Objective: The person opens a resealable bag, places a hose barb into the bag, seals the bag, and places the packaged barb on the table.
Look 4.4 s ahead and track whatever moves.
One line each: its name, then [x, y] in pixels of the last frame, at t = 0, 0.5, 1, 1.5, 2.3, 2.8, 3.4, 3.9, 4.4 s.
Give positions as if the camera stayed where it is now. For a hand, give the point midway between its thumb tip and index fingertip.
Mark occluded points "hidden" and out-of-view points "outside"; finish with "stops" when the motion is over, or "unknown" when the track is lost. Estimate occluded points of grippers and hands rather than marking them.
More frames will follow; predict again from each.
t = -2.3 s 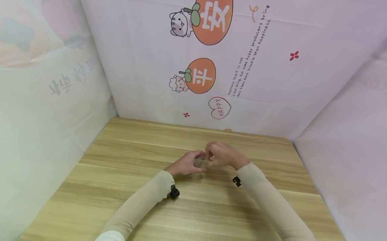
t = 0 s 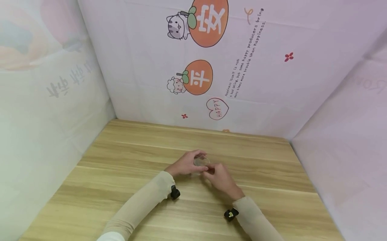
clear resealable plastic bag: [201, 164] [195, 169] [192, 171] [194, 167] [197, 162] stops
small metal hose barb: hidden [196, 166] [192, 168] [190, 173] [193, 170] stops
left hand: [211, 161] [204, 154] [197, 156] [194, 153] stops
right hand: [205, 170] [207, 167] [204, 166] [208, 162] [213, 157] [212, 156] [199, 153] [196, 153] [195, 154]

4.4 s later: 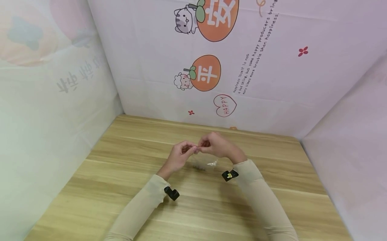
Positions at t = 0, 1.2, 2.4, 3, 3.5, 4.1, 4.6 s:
right hand: [201, 151] [203, 149] [208, 150] [209, 150] [211, 151] [212, 151] [215, 152]

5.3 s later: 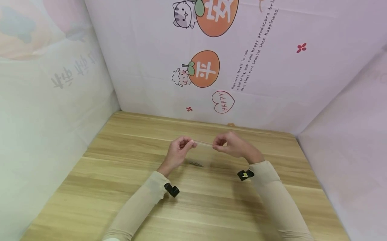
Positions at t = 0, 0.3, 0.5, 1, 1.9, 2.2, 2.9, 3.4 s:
clear resealable plastic bag: [200, 155] [200, 155] [200, 155] [200, 156] [202, 154] [205, 153] [207, 166] [207, 163]
small metal hose barb: [195, 163] [196, 163] [196, 163] [196, 164] [198, 163] [202, 162] [203, 177] [203, 178]
left hand: [198, 143] [198, 142] [197, 142] [198, 143] [197, 142] [200, 141] [202, 154] [204, 146]
right hand: [217, 149] [219, 148] [217, 148] [200, 146] [216, 146] [223, 146] [227, 157] [224, 151]

